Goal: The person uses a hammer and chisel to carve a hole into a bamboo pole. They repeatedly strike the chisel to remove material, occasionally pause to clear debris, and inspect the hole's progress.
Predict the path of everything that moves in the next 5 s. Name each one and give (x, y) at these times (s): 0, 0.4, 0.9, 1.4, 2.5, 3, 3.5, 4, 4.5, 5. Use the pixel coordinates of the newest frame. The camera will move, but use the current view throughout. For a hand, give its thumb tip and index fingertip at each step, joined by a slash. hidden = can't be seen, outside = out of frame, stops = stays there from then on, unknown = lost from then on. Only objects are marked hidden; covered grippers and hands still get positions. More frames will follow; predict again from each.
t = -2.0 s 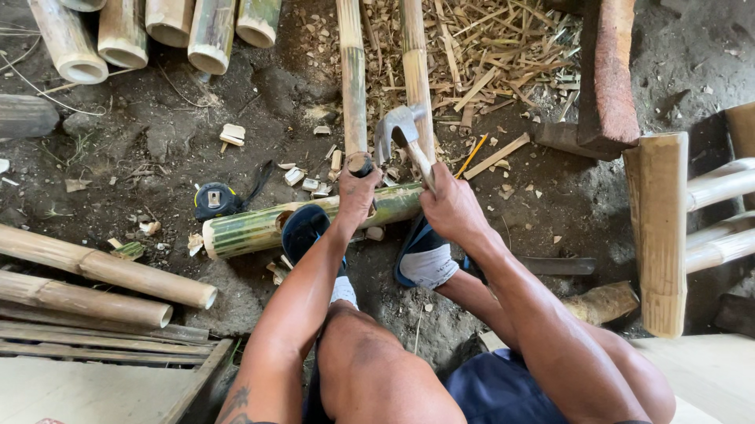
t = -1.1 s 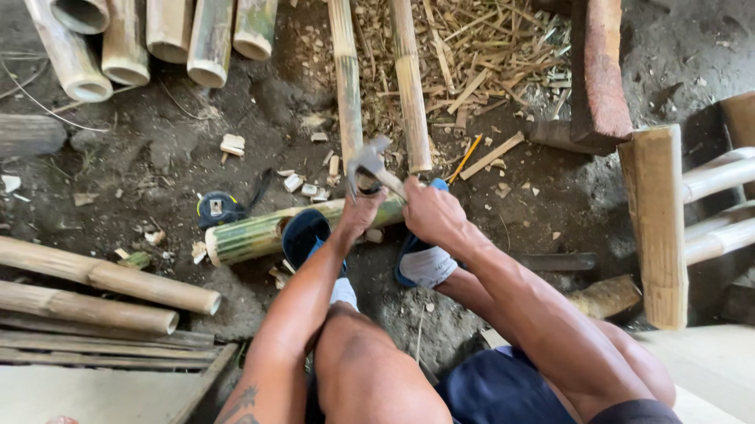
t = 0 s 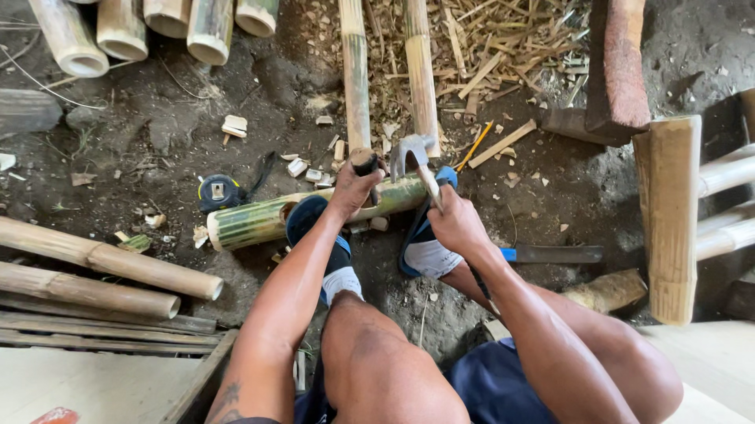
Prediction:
claw hammer: (426, 174) (419, 162) (395, 173) (400, 171) (411, 194) (400, 171) (362, 180) (363, 156) (422, 177) (431, 172)
wooden-handled chisel: (366, 168) (370, 173) (374, 179) (371, 185) (342, 182) (342, 181) (347, 190) (349, 186) (382, 163) (382, 172)
left hand: (381, 174)/(378, 160) (390, 182)/(386, 167) (389, 183)/(388, 173) (388, 194)/(385, 180) (357, 170)/(338, 162) (359, 178)/(343, 165) (367, 183)/(359, 176) (370, 183)/(362, 177) (400, 176)/(397, 149) (398, 185)/(393, 161)
right hand: (435, 209)/(439, 203) (430, 199)/(436, 191) (418, 195)/(424, 185) (419, 199)/(425, 187) (420, 224)/(423, 219) (414, 206)/(418, 197) (393, 200)/(397, 186) (395, 193)/(401, 182) (432, 214)/(437, 207) (440, 211)/(444, 205)

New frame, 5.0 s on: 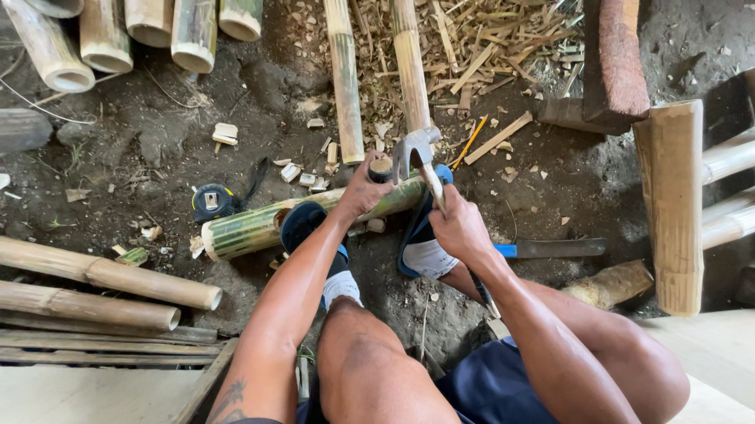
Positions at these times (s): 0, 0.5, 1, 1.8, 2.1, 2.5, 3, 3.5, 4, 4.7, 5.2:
claw hammer: (427, 172) (407, 173) (395, 183) (418, 199) (419, 200) (410, 178) (365, 163) (376, 161) (407, 165) (390, 198) (424, 216)
wooden-handled chisel: (380, 173) (385, 183) (374, 194) (370, 176) (344, 164) (343, 175) (349, 178) (361, 181) (348, 174) (373, 206) (348, 160)
left hand: (396, 186)/(390, 161) (398, 191)/(396, 169) (384, 201)/(383, 180) (391, 185)/(373, 167) (358, 164)/(348, 154) (363, 177)/(350, 161) (370, 187)/(365, 177) (377, 188)/(372, 176) (372, 172)/(358, 160) (390, 209)/(380, 190) (371, 164)/(356, 142)
right hand: (437, 211)/(441, 205) (423, 209)/(432, 200) (413, 213)/(422, 201) (426, 233)/(430, 226) (423, 231)/(426, 226) (415, 213)/(419, 207) (394, 195)/(400, 183) (400, 204)/(405, 193) (423, 207)/(430, 197) (408, 234)/(416, 222) (417, 240)/(433, 242)

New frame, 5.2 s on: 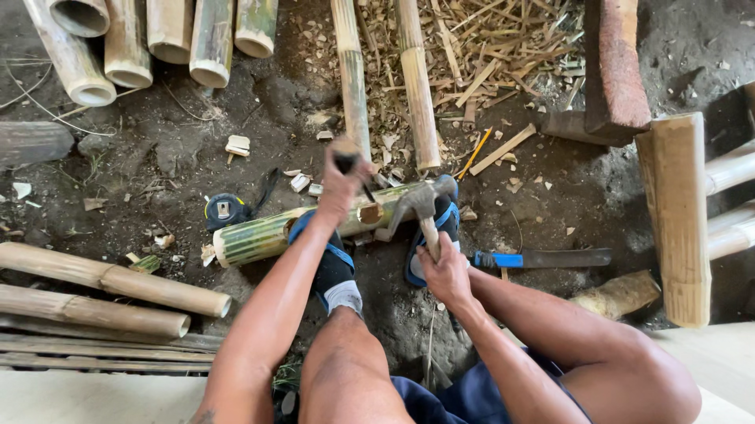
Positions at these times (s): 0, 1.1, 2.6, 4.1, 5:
claw hammer: (426, 224) (425, 265) (404, 274) (376, 242) (431, 250)
wooden-handled chisel: (352, 168) (387, 231) (373, 235) hidden (387, 234)
left hand: (374, 172)/(360, 151) (395, 238)/(391, 218) (384, 246)/(382, 217) (370, 241)/(372, 213) (381, 228)/(398, 215)
right hand: (420, 248)/(435, 249) (411, 262)/(408, 269) (400, 269)/(400, 264) (381, 257)/(392, 259) (431, 262)/(432, 264)

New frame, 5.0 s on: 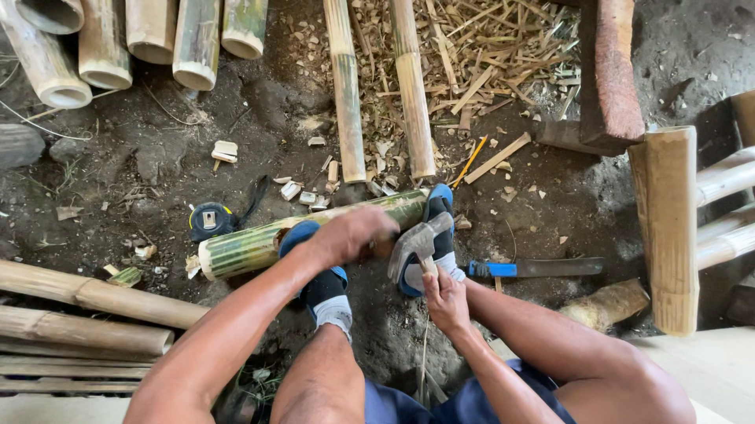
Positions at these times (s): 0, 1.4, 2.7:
claw hammer: (426, 259) (392, 294) (403, 280)
left hand: (375, 238)/(393, 225) (369, 263)/(384, 253) (383, 264)/(395, 247)
right hand: (426, 271)/(427, 272) (395, 308)/(413, 308) (406, 283)/(408, 283)

